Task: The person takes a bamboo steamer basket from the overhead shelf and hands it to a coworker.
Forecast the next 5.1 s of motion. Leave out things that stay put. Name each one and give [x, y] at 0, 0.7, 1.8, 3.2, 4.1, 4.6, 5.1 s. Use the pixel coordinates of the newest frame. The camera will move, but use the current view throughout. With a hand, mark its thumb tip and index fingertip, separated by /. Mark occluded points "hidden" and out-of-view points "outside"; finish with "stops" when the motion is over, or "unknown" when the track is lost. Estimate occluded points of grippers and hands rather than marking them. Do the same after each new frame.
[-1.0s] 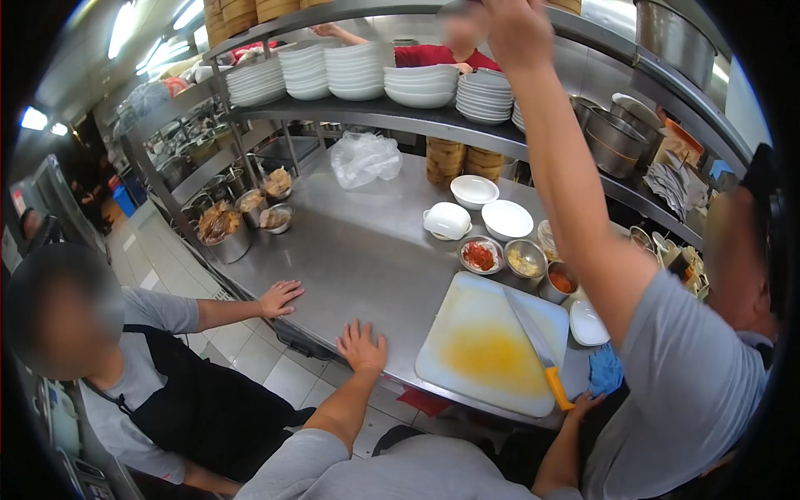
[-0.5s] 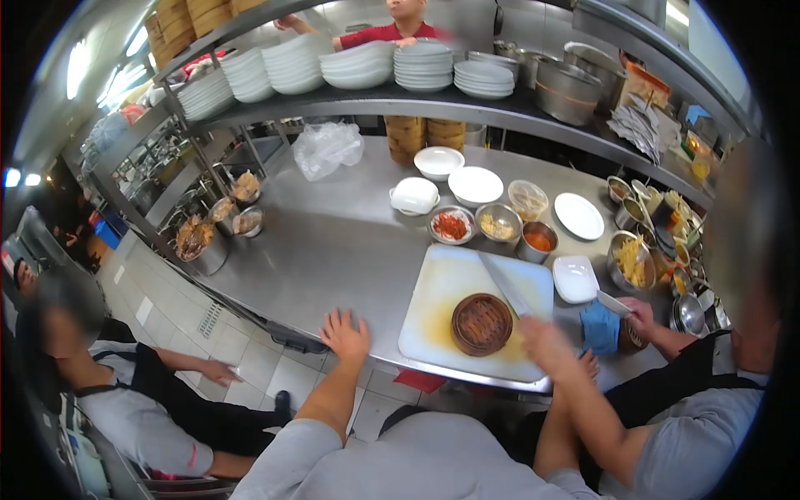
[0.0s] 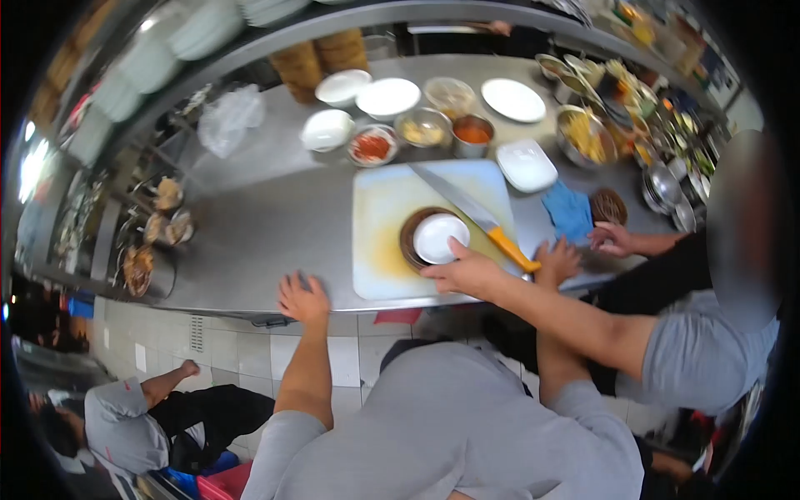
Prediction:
right hand: [453, 265]/[432, 254] [449, 284]/[437, 272] [431, 237]/[402, 250] [546, 240]/[563, 235] [524, 36]/[535, 37] outside [546, 241]/[565, 234]

